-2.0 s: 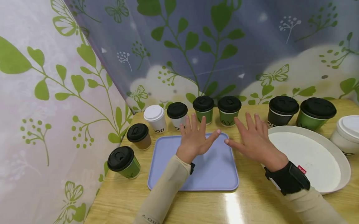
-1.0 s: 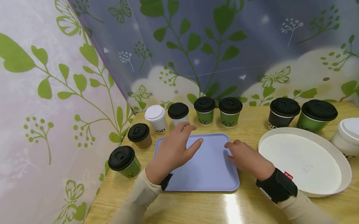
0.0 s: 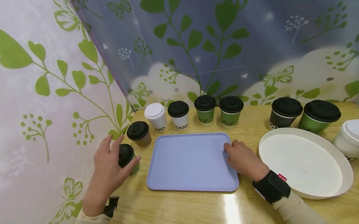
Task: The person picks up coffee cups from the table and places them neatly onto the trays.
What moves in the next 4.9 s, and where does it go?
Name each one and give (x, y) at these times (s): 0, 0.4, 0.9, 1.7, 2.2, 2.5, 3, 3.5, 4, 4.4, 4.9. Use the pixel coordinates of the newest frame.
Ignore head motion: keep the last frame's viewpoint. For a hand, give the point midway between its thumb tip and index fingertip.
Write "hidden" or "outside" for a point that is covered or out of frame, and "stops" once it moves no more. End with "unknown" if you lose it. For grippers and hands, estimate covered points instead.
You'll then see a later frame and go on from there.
small green coffee cup with black lid: (127, 159) (127, 159) (127, 159) (131, 160) (134, 156) (139, 155) (147, 153) (151, 151) (156, 149) (159, 147) (162, 146)
left hand: (134, 146) (134, 150) (135, 149) (134, 149) (137, 145) (142, 144) (150, 142) (154, 140) (159, 138) (162, 137) (164, 135)

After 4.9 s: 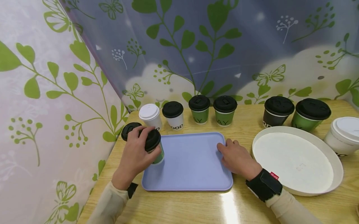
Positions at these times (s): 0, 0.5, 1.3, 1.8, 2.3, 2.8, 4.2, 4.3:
small green coffee cup with black lid: (152, 147) (152, 145) (153, 143) (154, 141) (156, 140) (157, 139) (153, 144) (153, 145)
left hand: (158, 136) (158, 134) (159, 132) (160, 131) (162, 129) (163, 129) (159, 133) (159, 134)

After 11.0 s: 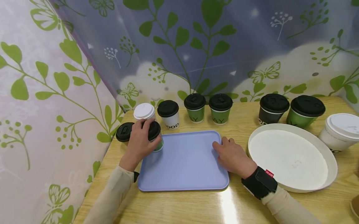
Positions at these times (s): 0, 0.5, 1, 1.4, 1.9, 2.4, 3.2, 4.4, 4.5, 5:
small brown coffee cup with black lid: (124, 133) (124, 133) (124, 133) (124, 133) (124, 133) (124, 133) (132, 136) (128, 138) (127, 138) (124, 136)
left hand: (158, 126) (158, 125) (143, 119) (136, 118) (133, 119) (134, 120) (136, 122) (132, 123) (130, 123) (125, 120)

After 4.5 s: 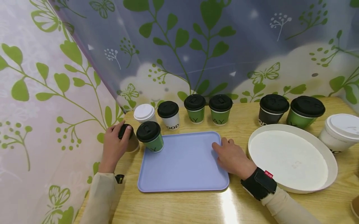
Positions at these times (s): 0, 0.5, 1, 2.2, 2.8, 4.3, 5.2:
small brown coffee cup with black lid: (127, 138) (123, 136) (125, 142) (150, 168) (149, 167) (149, 166) (149, 163)
left hand: (130, 124) (125, 121) (130, 126) (160, 156) (159, 156) (160, 153) (159, 151)

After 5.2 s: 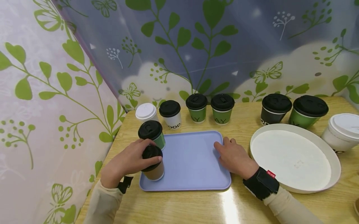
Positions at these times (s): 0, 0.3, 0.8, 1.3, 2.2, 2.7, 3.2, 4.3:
left hand: (160, 150) (161, 151) (160, 151) (160, 151) (159, 151) (159, 151) (160, 153) (155, 132)

